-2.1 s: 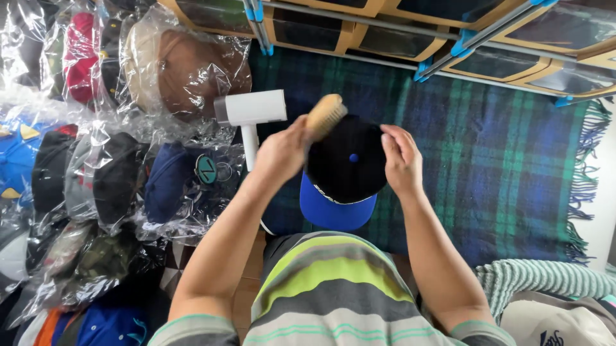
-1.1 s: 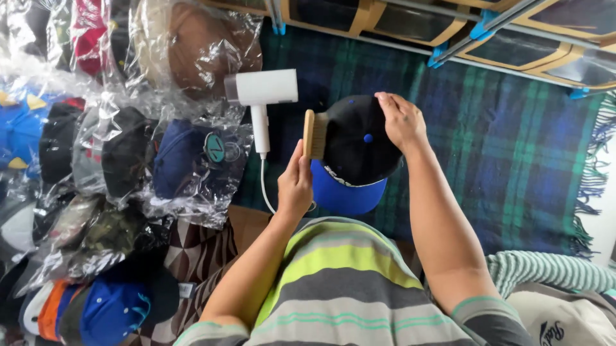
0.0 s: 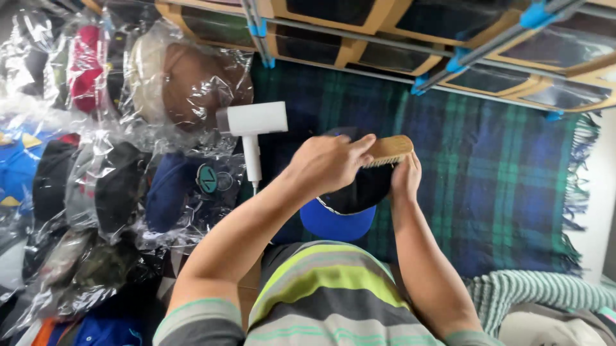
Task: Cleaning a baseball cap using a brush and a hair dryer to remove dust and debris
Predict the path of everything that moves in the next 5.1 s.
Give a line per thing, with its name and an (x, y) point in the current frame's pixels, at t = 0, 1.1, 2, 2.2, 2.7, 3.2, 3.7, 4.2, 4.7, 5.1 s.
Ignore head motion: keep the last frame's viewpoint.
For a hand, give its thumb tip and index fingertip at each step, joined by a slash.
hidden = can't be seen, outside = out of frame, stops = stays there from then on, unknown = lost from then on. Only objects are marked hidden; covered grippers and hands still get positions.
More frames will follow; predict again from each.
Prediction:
wooden bristle brush: (379, 152) (296, 190) (336, 190) (338, 196) (392, 159) (391, 128) (353, 199) (314, 212) (327, 229) (401, 223)
left hand: (366, 158)/(372, 138) (291, 198)/(288, 184) (311, 211)/(308, 199) (311, 212)/(308, 200) (305, 207)/(303, 199) (329, 133)/(337, 130) (306, 200)/(309, 197) (300, 207)/(299, 208) (286, 196)/(308, 204) (307, 199)/(309, 195)
right hand: (402, 149)/(389, 142) (385, 141)/(380, 132) (347, 209)/(352, 188) (350, 215)/(354, 194) (393, 175)/(401, 179) (385, 136)/(388, 147) (362, 214)/(369, 215) (321, 223)/(333, 224) (334, 240)/(350, 246) (407, 234)/(417, 240)

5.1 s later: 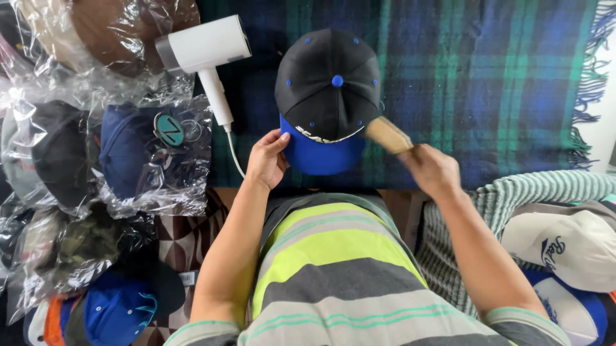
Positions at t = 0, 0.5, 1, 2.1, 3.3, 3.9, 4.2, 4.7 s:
wooden bristle brush: (397, 142) (385, 156) (411, 132) (386, 58) hidden (419, 96) stops
white hair dryer: (204, 51) (204, 51) (204, 51) (204, 51) (204, 51) (204, 51) (212, 51) (224, 1)
left hand: (288, 134)/(290, 130) (288, 134)/(291, 131) (287, 134)/(289, 131) (296, 45)/(308, 33) (286, 57)/(288, 35) (276, 64)/(274, 54) (229, 80)/(213, 84) (243, 54)/(218, 68)
right hand: (404, 154)/(416, 159) (390, 165)/(406, 171) (418, 145)/(429, 156) (400, 73)/(392, 92) (395, 68)/(394, 45) (375, 43)/(360, 35) (391, 61)/(380, 56) (333, 101)/(374, 53)

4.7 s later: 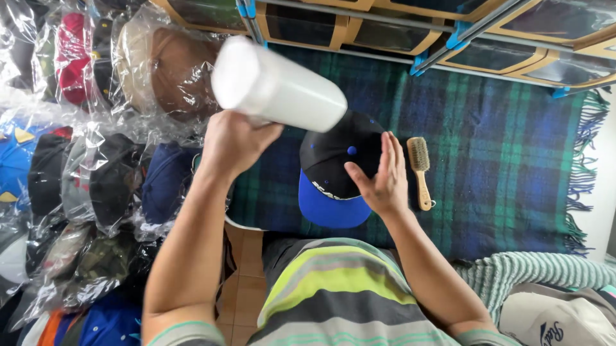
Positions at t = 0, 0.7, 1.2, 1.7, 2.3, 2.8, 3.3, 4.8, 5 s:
white hair dryer: (274, 86) (359, 103) (388, 109) (398, 105) (389, 103) (333, 69) (312, 71) (342, 104) (332, 132)
left hand: (281, 125)/(259, 131) (324, 128)/(317, 103) (342, 125)/(343, 102) (358, 119)/(356, 105) (343, 112)/(346, 105) (312, 94)/(299, 85) (296, 95)/(287, 91) (310, 127)/(301, 118) (302, 161)/(289, 144)
right hand: (347, 166)/(386, 134) (340, 165)/(389, 133) (341, 167)/(389, 135) (344, 166)/(392, 133) (344, 165)/(392, 132) (345, 165)/(393, 132) (376, 128)/(373, 112) (357, 115)/(356, 125) (360, 98)/(352, 113)

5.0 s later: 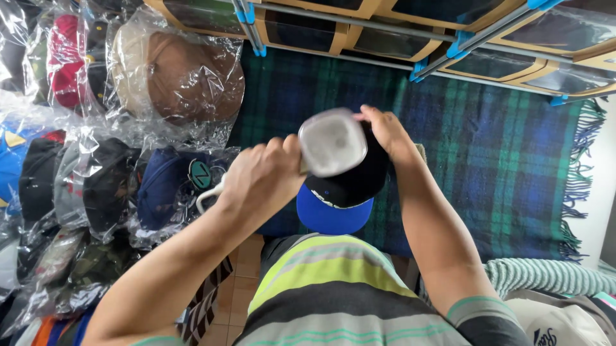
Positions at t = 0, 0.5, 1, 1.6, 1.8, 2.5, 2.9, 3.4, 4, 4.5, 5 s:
white hair dryer: (331, 143) (286, 111) (264, 152) (267, 143) (261, 168) (346, 126) (330, 126) (261, 158) (249, 138) (377, 179) (424, 164)
left hand: (300, 171)/(288, 154) (284, 144)/(260, 133) (268, 174)/(264, 174) (268, 167)/(265, 166) (266, 191)/(260, 195) (311, 152)/(301, 140) (306, 157)/(294, 141) (262, 178)/(258, 178) (250, 166)/(245, 164) (377, 216)/(364, 191) (318, 172)/(304, 143)
right hand: (359, 105)/(350, 119) (357, 127)/(351, 115) (358, 122)/(350, 113) (361, 122)/(353, 112) (358, 123)/(351, 112) (371, 136)/(368, 133) (368, 117)/(360, 117) (367, 119)/(355, 111) (375, 131)/(372, 122) (378, 231)/(391, 196) (424, 202)/(424, 182)

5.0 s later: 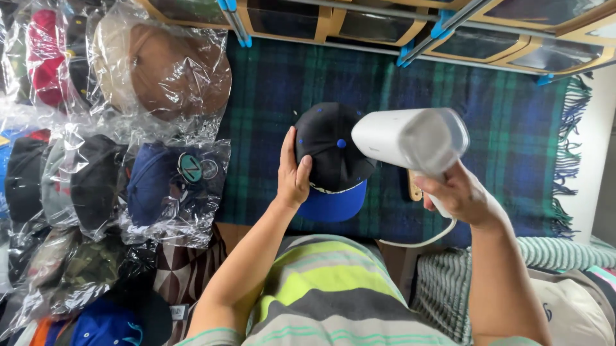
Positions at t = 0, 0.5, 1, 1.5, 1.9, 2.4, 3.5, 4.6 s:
white hair dryer: (411, 141) (382, 98) (380, 73) (423, 108) (376, 71) (412, 130) (396, 137) (409, 162)
left hand: (307, 157)/(292, 129) (284, 155)/(288, 151) (300, 150)/(284, 127) (329, 118)/(315, 99) (332, 138)/(318, 111) (338, 125)/(325, 97) (348, 113)/(344, 112) (347, 104)/(341, 110)
right hand: (412, 178)/(412, 160) (381, 135)/(400, 117) (380, 102)/(394, 94) (434, 127)/(428, 138) (385, 109)/(394, 88) (429, 143)/(419, 154) (390, 175)/(409, 156) (415, 176)/(400, 187)

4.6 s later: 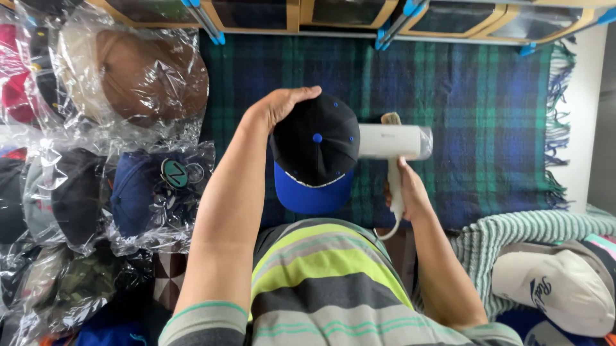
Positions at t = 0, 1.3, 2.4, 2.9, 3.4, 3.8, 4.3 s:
white hair dryer: (395, 145) (374, 106) (359, 58) (392, 120) (393, 86) (415, 95) (258, 73)
left hand: (321, 91)/(318, 98) (322, 92)/(318, 98) (317, 86)/(315, 100) (313, 92)/(315, 96) (319, 87)/(317, 105) (283, 89)/(284, 88) (260, 111)/(254, 99)
right hand: (401, 159)/(388, 172) (367, 145)/(386, 142) (363, 92)/(374, 81) (406, 131)/(400, 144) (394, 109)/(399, 119) (403, 122)/(404, 135) (291, 165)/(306, 128)

